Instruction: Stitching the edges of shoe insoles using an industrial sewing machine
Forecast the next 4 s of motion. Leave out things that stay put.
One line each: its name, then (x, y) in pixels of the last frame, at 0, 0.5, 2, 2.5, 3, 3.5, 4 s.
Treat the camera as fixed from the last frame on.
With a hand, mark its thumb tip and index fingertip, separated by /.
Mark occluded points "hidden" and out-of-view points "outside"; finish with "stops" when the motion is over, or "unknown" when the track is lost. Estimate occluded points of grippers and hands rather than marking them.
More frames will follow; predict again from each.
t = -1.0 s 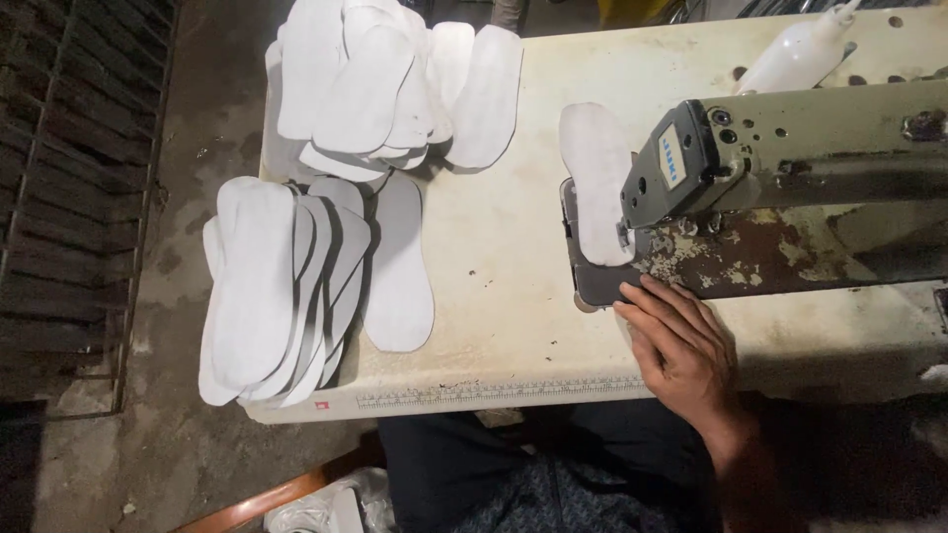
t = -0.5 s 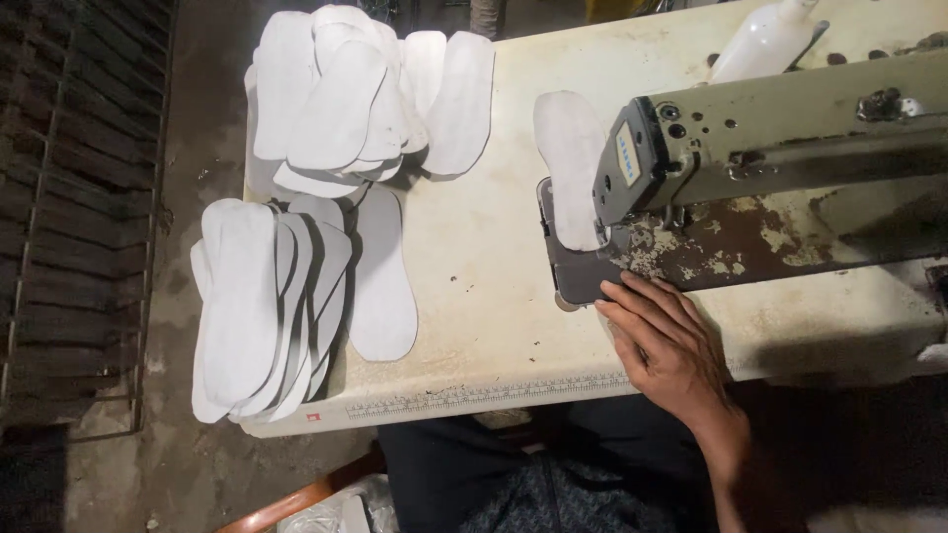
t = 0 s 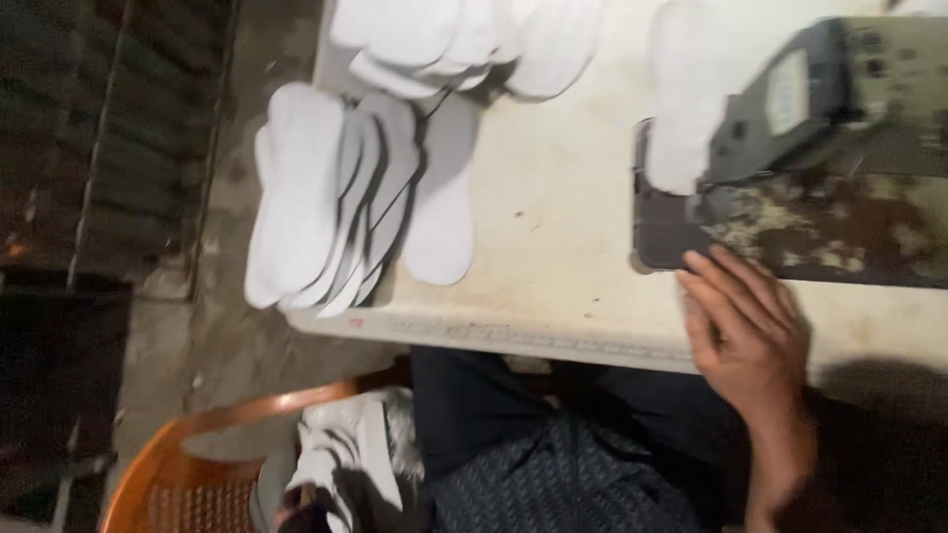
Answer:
white shoe insole: (683, 98) (683, 98) (683, 98) (660, 62) (609, 131) (513, 166) (285, 133)
off-white fabric insole: hidden (213, 378) (683, 286) (650, 283) (661, 271) (652, 244) (659, 229)
left hand: (305, 476)/(311, 486) (230, 440)/(204, 404) (639, 327)/(661, 280) (602, 177)/(634, 145) (555, 220)/(532, 208) (420, 216)/(415, 194) (227, 230)/(213, 201)
right hand: (692, 293)/(679, 277) (688, 290)/(677, 272) (714, 295)/(698, 255) (699, 313)/(692, 255) (691, 311)/(687, 257) (682, 338)/(652, 279) (689, 321)/(655, 280)

